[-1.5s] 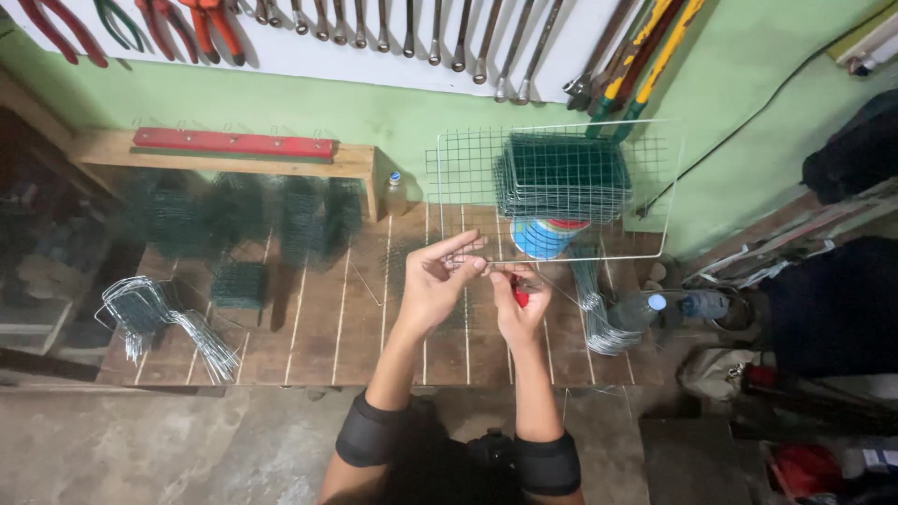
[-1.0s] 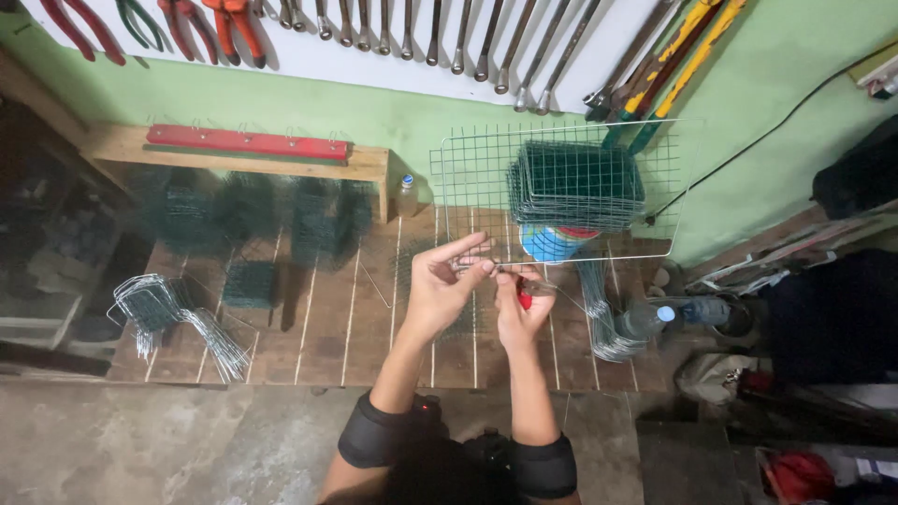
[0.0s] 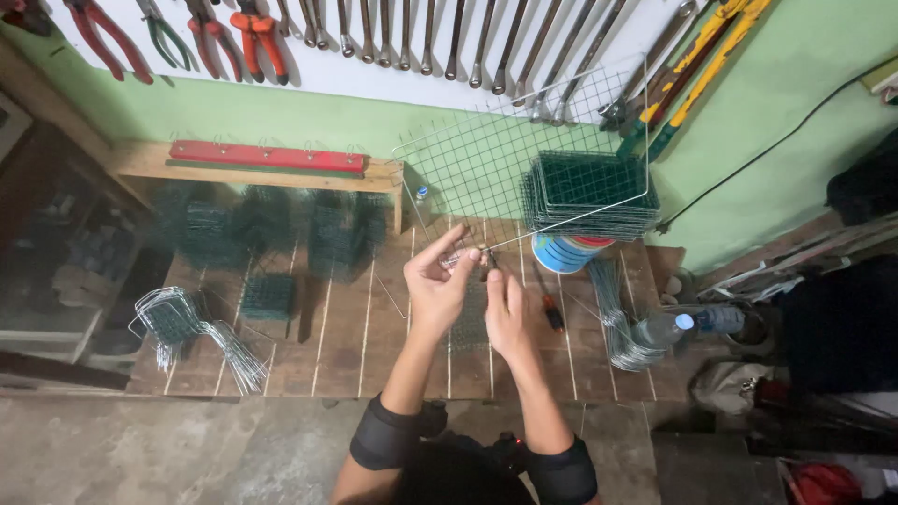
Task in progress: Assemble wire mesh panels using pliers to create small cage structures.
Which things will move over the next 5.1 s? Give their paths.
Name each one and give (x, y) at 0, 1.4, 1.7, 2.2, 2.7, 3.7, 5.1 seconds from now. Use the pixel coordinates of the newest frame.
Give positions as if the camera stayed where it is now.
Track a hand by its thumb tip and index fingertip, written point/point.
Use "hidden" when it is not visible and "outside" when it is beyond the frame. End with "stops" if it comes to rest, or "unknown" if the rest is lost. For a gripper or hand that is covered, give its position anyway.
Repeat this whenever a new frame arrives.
wire mesh panel with silver frame: (530, 166) (542, 178) (558, 194) (540, 171) (537, 178) (576, 209) (548, 196)
red-handled needle-nose pliers: (495, 275) (515, 263) (522, 255) (510, 268) (509, 284) (532, 265) (569, 278)
left hand: (475, 254)/(464, 228) (476, 262)/(468, 231) (477, 265)/(473, 233) (476, 264)/(467, 233) (475, 263)/(465, 232) (484, 274)/(480, 235) (488, 265)/(468, 227)
right hand: (494, 272)/(487, 261) (492, 265)/(507, 249) (495, 268)/(510, 243) (493, 267)/(499, 261) (491, 275)/(502, 270) (505, 284)/(528, 262) (570, 257)/(564, 251)

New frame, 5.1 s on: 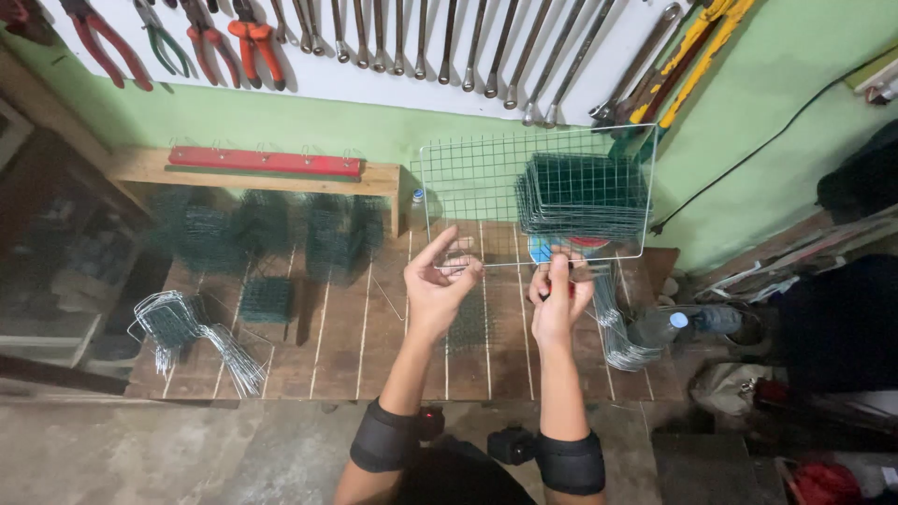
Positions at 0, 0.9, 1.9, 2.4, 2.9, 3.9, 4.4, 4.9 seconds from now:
wire mesh panel with silver frame: (536, 196) (554, 238) (494, 247) (494, 224) (491, 222) (477, 195) (470, 186) (461, 185)
red-handled needle-nose pliers: (558, 278) (578, 300) (621, 288) (573, 305) (564, 299) (527, 278) (512, 269) (490, 274)
left hand: (477, 266)/(457, 229) (457, 289)/(441, 246) (465, 288)/(456, 269) (479, 284)/(464, 269) (482, 282)/(467, 269) (466, 262)/(457, 242) (459, 255)/(452, 233) (453, 253)/(445, 231)
right hand: (559, 257)/(553, 251) (584, 283)/(581, 287) (604, 272)/(612, 258) (566, 290)/(568, 268) (546, 292)/(551, 273) (522, 265)/(521, 265) (495, 253)/(497, 254) (465, 259)/(464, 260)

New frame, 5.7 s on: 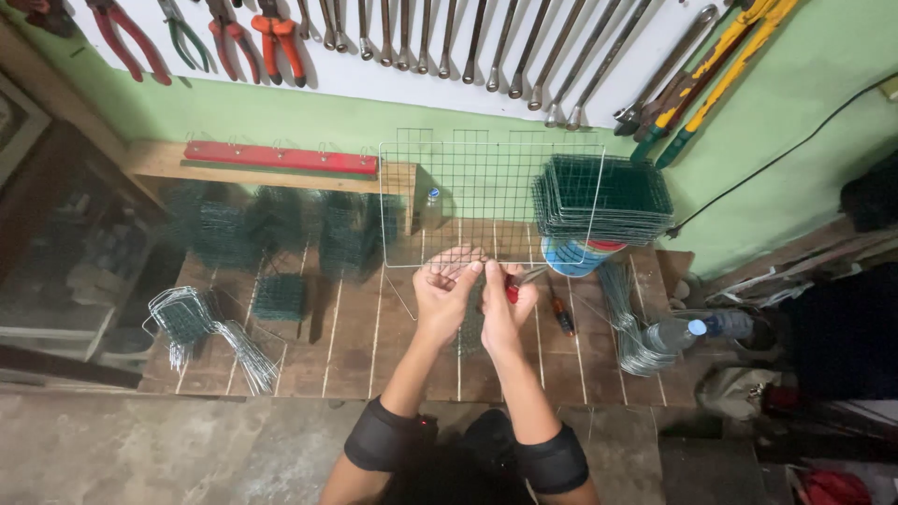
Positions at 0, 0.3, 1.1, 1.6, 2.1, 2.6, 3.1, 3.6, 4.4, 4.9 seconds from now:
wire mesh panel with silver frame: (491, 198) (477, 197) (470, 199) (487, 213) (492, 209) (472, 203) (480, 206) (500, 239) (502, 230) (475, 193)
red-handled needle-nose pliers: (512, 286) (507, 281) (507, 288) (511, 263) (510, 268) (491, 282) (496, 286) (514, 268) (518, 274) (539, 288)
left hand: (477, 267)/(469, 248) (472, 264)/(463, 245) (462, 261)/(455, 244) (467, 269)/(462, 243) (470, 271)/(467, 248) (469, 270)/(461, 252) (465, 269)/(458, 247) (463, 272)/(467, 252) (470, 275)/(469, 254) (455, 262)/(448, 239)
right hand: (491, 265)/(493, 274) (485, 264)/(488, 269) (491, 281)/(491, 273) (486, 275)/(499, 252) (486, 273)/(501, 254) (484, 276)/(484, 273) (480, 275)/(493, 266) (487, 291)/(513, 249) (487, 279)/(514, 266) (519, 273)/(533, 273)

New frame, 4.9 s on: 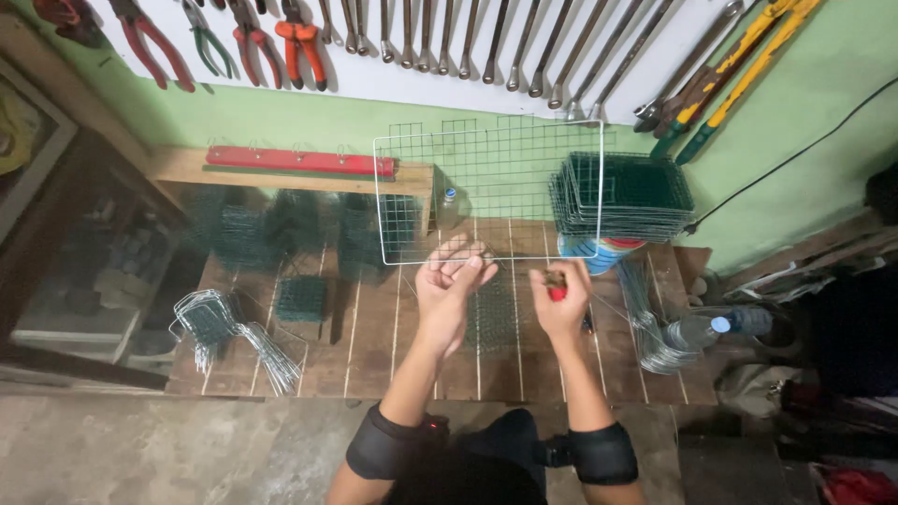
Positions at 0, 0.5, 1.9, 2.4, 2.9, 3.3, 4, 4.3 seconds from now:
wire mesh panel with silver frame: (494, 191) (489, 206) (510, 218) (528, 227) (537, 231) (536, 237) (518, 228) (519, 242)
red-handled needle-nose pliers: (556, 286) (573, 288) (586, 304) (599, 316) (605, 318) (610, 313) (571, 312) (581, 313)
left hand: (474, 261)/(466, 237) (469, 267)/(459, 246) (539, 280)/(522, 251) (559, 295)/(538, 266) (571, 301)/(551, 272) (573, 303)/(555, 276) (563, 289)/(545, 264) (567, 291)/(557, 272)
right hand: (535, 272)/(550, 271) (555, 272)/(551, 277) (555, 295)/(561, 279) (565, 308)/(581, 290) (580, 300)/(591, 299) (589, 296)/(598, 296) (576, 302)/(560, 301) (584, 301)/(567, 318)

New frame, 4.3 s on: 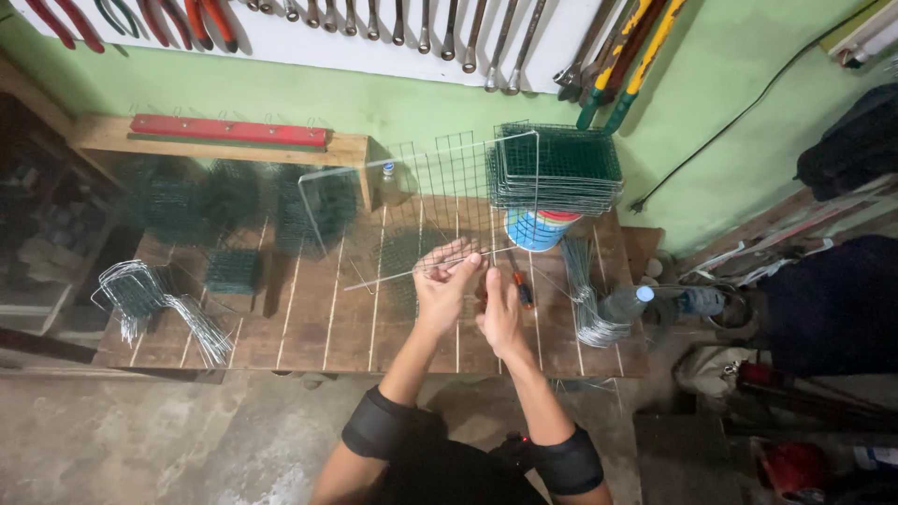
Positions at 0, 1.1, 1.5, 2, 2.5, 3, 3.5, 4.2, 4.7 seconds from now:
wire mesh panel with silver frame: (428, 212) (446, 214) (440, 211) (429, 205) (464, 228) (467, 247) (465, 241) (432, 209) (443, 206)
red-handled needle-nose pliers: (495, 283) (520, 266) (508, 283) (501, 291) (533, 268) (521, 271) (513, 288) (534, 286) (534, 295)
left hand: (474, 259)/(466, 241) (470, 273)/(467, 249) (469, 271)/(464, 246) (476, 272)/(469, 247) (471, 274)/(474, 250) (468, 277)/(473, 259) (469, 279)/(471, 255) (465, 276)/(459, 244) (464, 277)/(462, 246)
right hand: (496, 271)/(483, 289) (489, 279)/(505, 257) (491, 281)/(495, 268) (495, 286)/(491, 282) (498, 286)/(518, 260) (491, 289)/(512, 267) (490, 290)/(509, 278) (523, 283)/(521, 281) (538, 277)/(527, 288)

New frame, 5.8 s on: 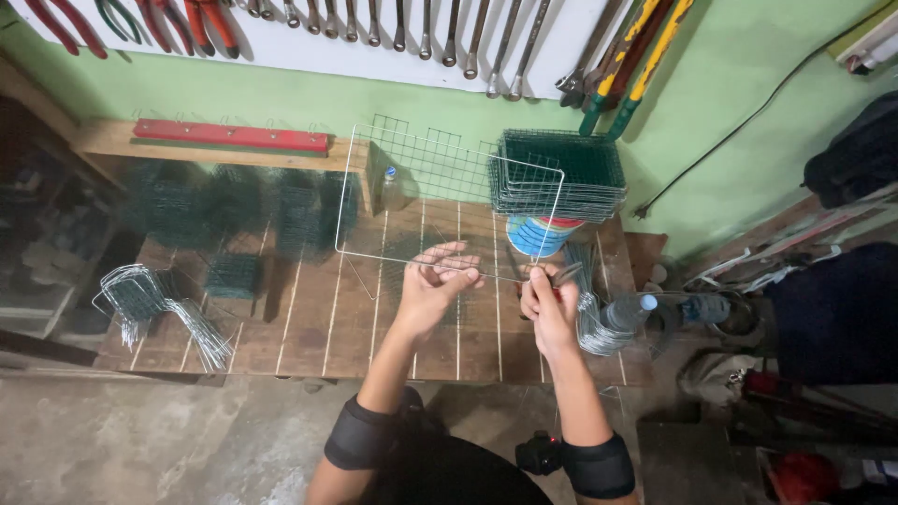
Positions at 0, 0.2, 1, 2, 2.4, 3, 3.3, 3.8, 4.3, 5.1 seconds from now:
wire mesh panel with silver frame: (449, 202) (474, 198) (512, 190) (474, 169) (463, 165) (453, 168) (439, 162) (430, 160) (416, 169) (424, 163)
red-handled needle-nose pliers: (550, 285) (566, 279) (592, 261) (465, 270) (447, 266) (435, 262) (433, 259) (419, 269) (406, 275) (411, 252)
left hand: (471, 272)/(464, 245) (456, 262)/(449, 236) (437, 255)/(444, 234) (408, 240)/(408, 221) (398, 240)/(398, 221) (393, 241)/(397, 221) (388, 243)/(392, 223) (382, 245)/(384, 224) (376, 252)/(377, 234) (367, 259)/(372, 236)
right hand: (534, 271)/(526, 276) (558, 263)/(555, 269) (607, 233)/(590, 236) (444, 255)/(439, 247) (426, 250)/(423, 245) (419, 240)/(419, 249) (413, 242)/(416, 253) (418, 263)/(418, 260) (406, 262)/(396, 282) (383, 258)/(405, 246)

